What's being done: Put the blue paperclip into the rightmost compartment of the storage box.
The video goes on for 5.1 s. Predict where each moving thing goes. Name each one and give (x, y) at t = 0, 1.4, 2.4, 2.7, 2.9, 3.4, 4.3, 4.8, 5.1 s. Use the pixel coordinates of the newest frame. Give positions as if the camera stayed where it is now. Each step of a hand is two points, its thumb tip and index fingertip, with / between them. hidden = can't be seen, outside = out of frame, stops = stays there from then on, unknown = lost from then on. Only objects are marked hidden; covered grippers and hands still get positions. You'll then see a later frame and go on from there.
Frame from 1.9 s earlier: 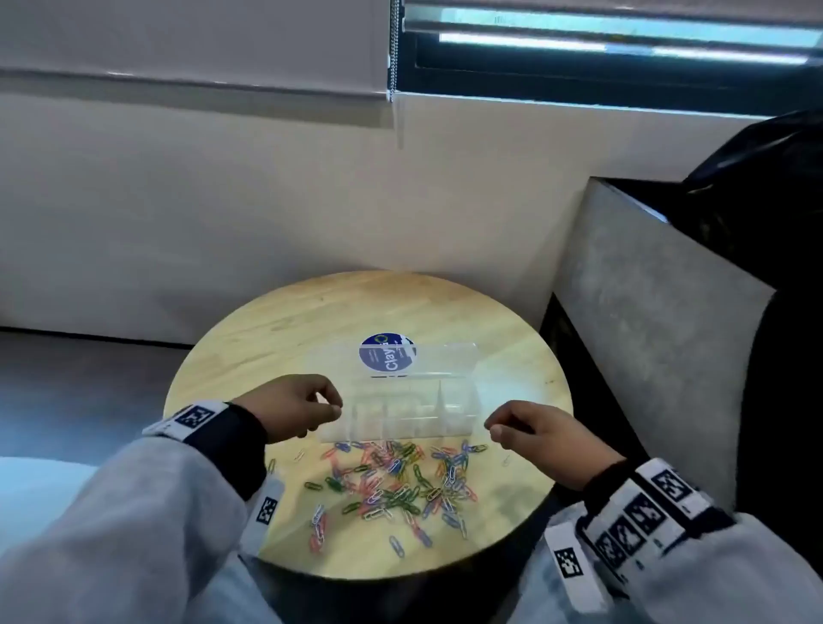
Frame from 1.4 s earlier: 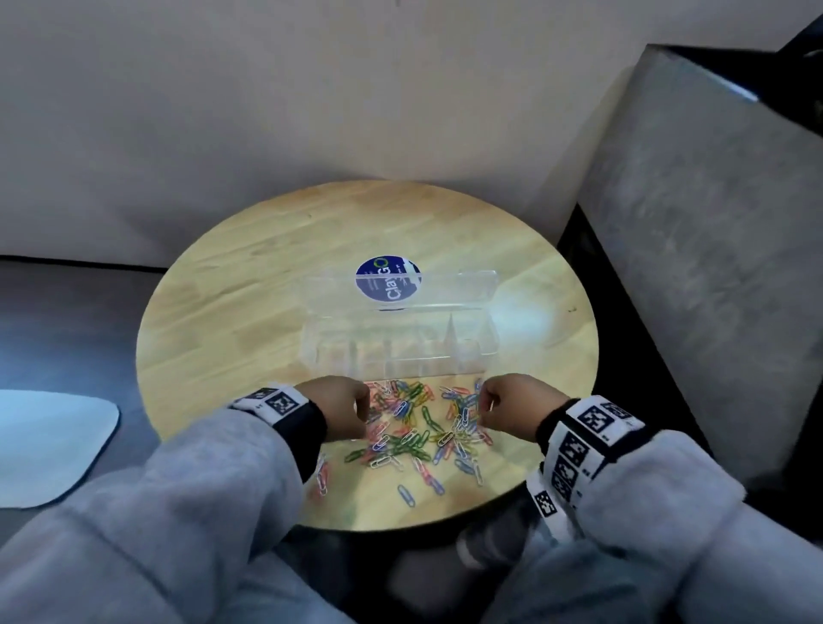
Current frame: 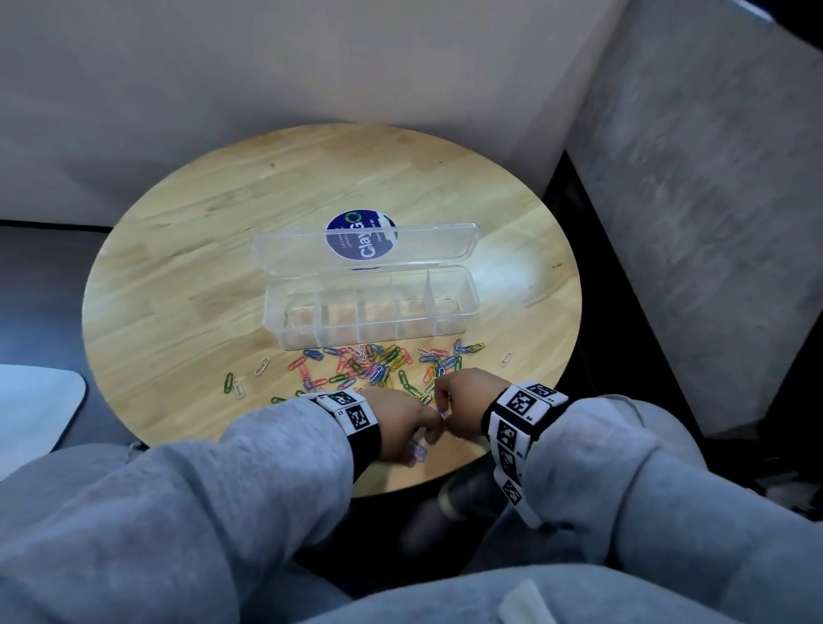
bunch of blue paperclips: (419, 452) (358, 368) hidden hidden hidden hidden (448, 289) (448, 304) (448, 304)
left hand: (413, 458)/(428, 441) (365, 359)/(371, 356) (415, 419)/(414, 415) (402, 409)/(403, 407) (400, 411)/(403, 412) (392, 348)/(393, 336) (451, 272)/(467, 259) (430, 395)/(425, 381) (439, 415)/(428, 393)
right hand: (450, 418)/(443, 409) (461, 405)/(446, 406) (476, 392)/(453, 390) (466, 382)/(453, 382) (461, 378)/(453, 386) (461, 361)/(468, 356) (484, 284)/(473, 274) (509, 362)/(499, 346) (508, 363)/(509, 358)

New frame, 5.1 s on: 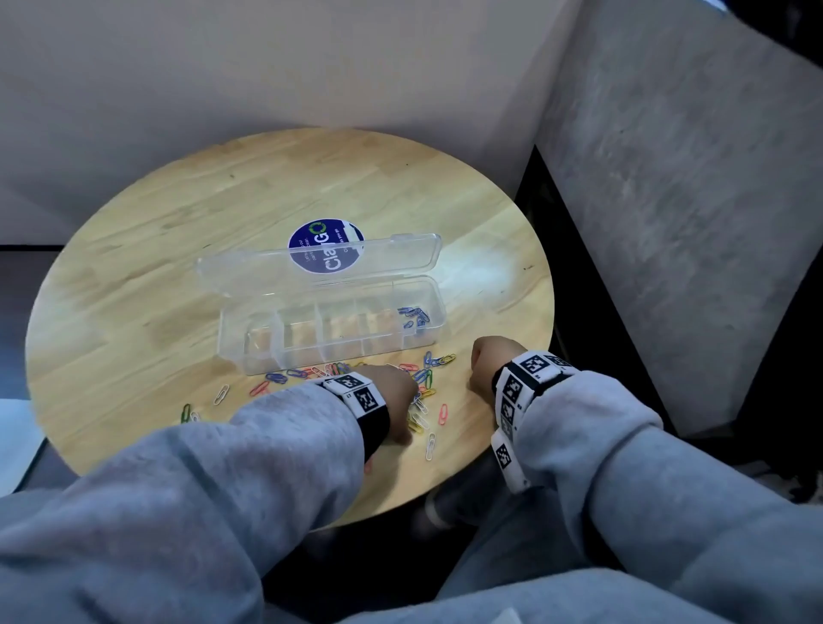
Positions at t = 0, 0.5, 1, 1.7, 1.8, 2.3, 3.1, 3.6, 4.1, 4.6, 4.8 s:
left hand: (408, 435)/(396, 412) (395, 415)/(398, 412) (386, 390)/(391, 384) (394, 409)/(394, 403) (386, 406)/(386, 400) (386, 418)/(386, 408) (385, 405)/(393, 393) (375, 366)/(377, 369) (406, 402)/(393, 392) (412, 404)/(400, 398) (407, 399)/(400, 392)
right hand: (479, 375)/(481, 368) (476, 372)/(479, 362) (470, 392)/(473, 389) (434, 409)/(436, 409) (429, 410)/(431, 407) (433, 404)/(431, 410) (451, 392)/(442, 392) (433, 430)/(443, 419) (435, 440)/(443, 430) (444, 428)/(452, 422) (444, 412)/(446, 416)

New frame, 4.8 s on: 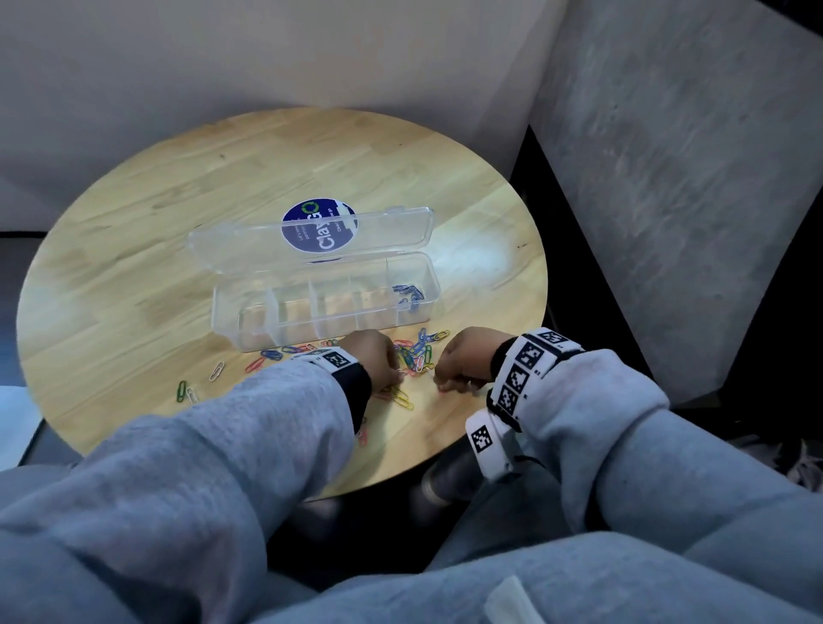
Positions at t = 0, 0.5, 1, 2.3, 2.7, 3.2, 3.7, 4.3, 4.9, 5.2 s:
bunch of white paperclips: hidden (385, 354) (359, 353) (347, 290) (356, 295) (367, 300) stops
bunch of white paperclips: hidden (455, 364) hidden (406, 290) hidden hidden hidden hidden hidden hidden
left hand: (402, 373)/(395, 367) (392, 358)/(381, 362) (367, 348)/(368, 341) (337, 239)/(360, 269) (345, 221)/(372, 254) (362, 351)/(374, 349) (368, 379)/(376, 378) (378, 389)/(381, 375) (374, 379)/(391, 372) (384, 390)/(387, 374)
right hand: (439, 385)/(441, 389) (440, 355)/(429, 356) (426, 350)/(442, 350) (396, 285)/(384, 282) (392, 266)/(381, 262) (429, 322)/(431, 325) (454, 344)/(454, 337) (438, 364)/(442, 351) (448, 359)/(444, 362) (447, 369)/(446, 362)

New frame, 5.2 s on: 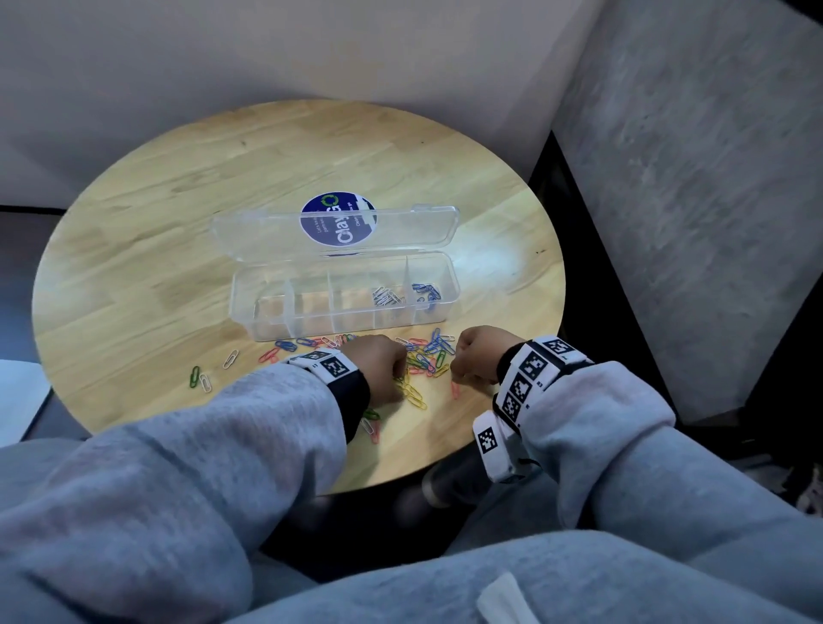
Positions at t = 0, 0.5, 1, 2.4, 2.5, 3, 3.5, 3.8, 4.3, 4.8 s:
left hand: (397, 388)/(401, 372) (393, 381)/(402, 376) (381, 376)/(385, 370) (390, 387)/(381, 382) (390, 381)/(383, 383) (394, 332)/(399, 314) (402, 355)/(406, 353) (398, 368)/(417, 369) (398, 376)/(404, 373) (383, 342)/(378, 334)
right hand: (462, 371)/(462, 364) (437, 379)/(453, 373) (419, 390)/(413, 389) (452, 368)/(455, 359) (453, 363)/(456, 357) (457, 352)/(445, 345) (437, 367)/(459, 361) (448, 375)/(442, 365) (438, 375)/(432, 375) (436, 346)/(449, 340)

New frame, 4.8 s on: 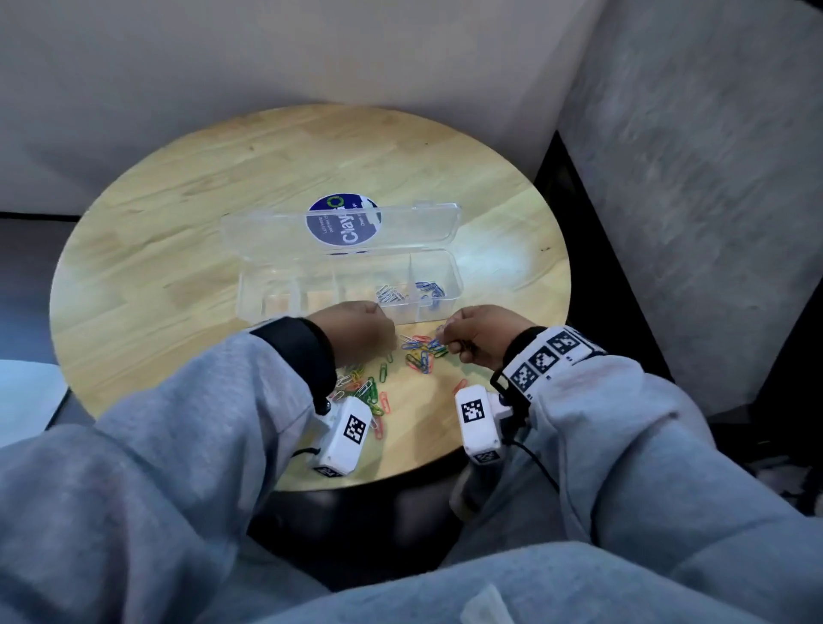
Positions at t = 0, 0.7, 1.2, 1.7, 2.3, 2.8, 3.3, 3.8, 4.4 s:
bunch of yellow paperclips: hidden hidden hidden hidden (320, 301) (319, 285) (357, 293) stops
bunch of yellow paperclips: hidden hidden hidden hidden (438, 307) (385, 280) hidden hidden hidden
left hand: (387, 338)/(381, 330) (419, 347)/(420, 342) (400, 355)/(412, 341) (416, 363)/(409, 356) (332, 280)/(349, 272) (305, 227)/(335, 255) (332, 218)/(360, 240) (399, 324)/(398, 319) (432, 367)/(409, 345)
right hand: (440, 342)/(452, 335) (440, 343)/(437, 341) (435, 348)/(436, 345) (439, 353)/(439, 353) (430, 300)/(417, 293) (393, 271)/(371, 268) (387, 259)/(367, 256) (462, 315)/(461, 320) (447, 342)/(464, 343)

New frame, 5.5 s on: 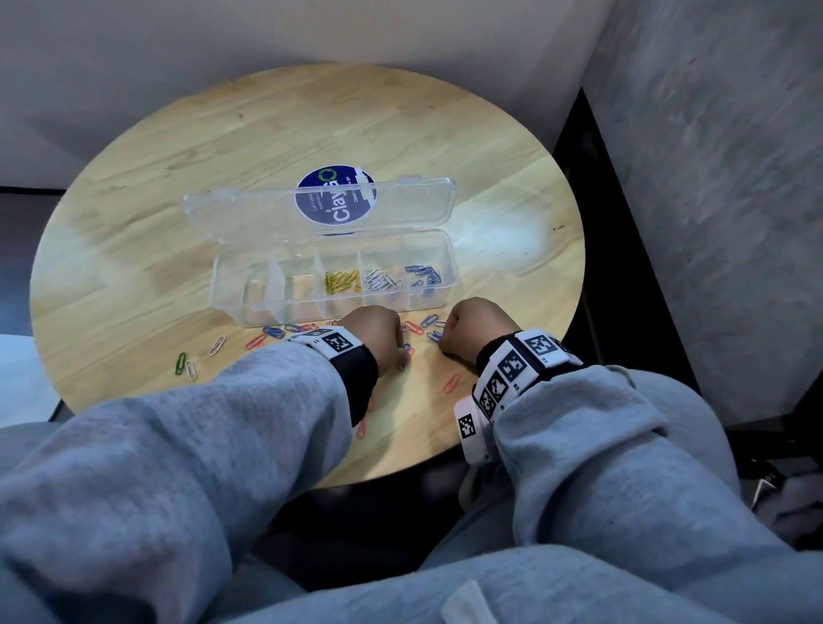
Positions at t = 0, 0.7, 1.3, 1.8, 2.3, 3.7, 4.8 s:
bunch of blue paperclips: hidden hidden hidden (350, 326) (344, 329) (398, 268) (423, 274)
bunch of blue paperclips: hidden (453, 335) (472, 322) hidden hidden (450, 253) (425, 274)
left hand: (410, 349)/(397, 338) (401, 356)/(395, 347) (386, 358)/(394, 355) (359, 314)/(368, 318) (355, 303)/(374, 314) (410, 217)/(420, 241) (349, 296)/(380, 286)
right hand: (449, 333)/(453, 335) (455, 337)/(448, 328) (460, 310)/(451, 314) (445, 325)/(418, 313) (444, 325)/(446, 327) (452, 229)/(446, 230) (456, 256)/(458, 248)

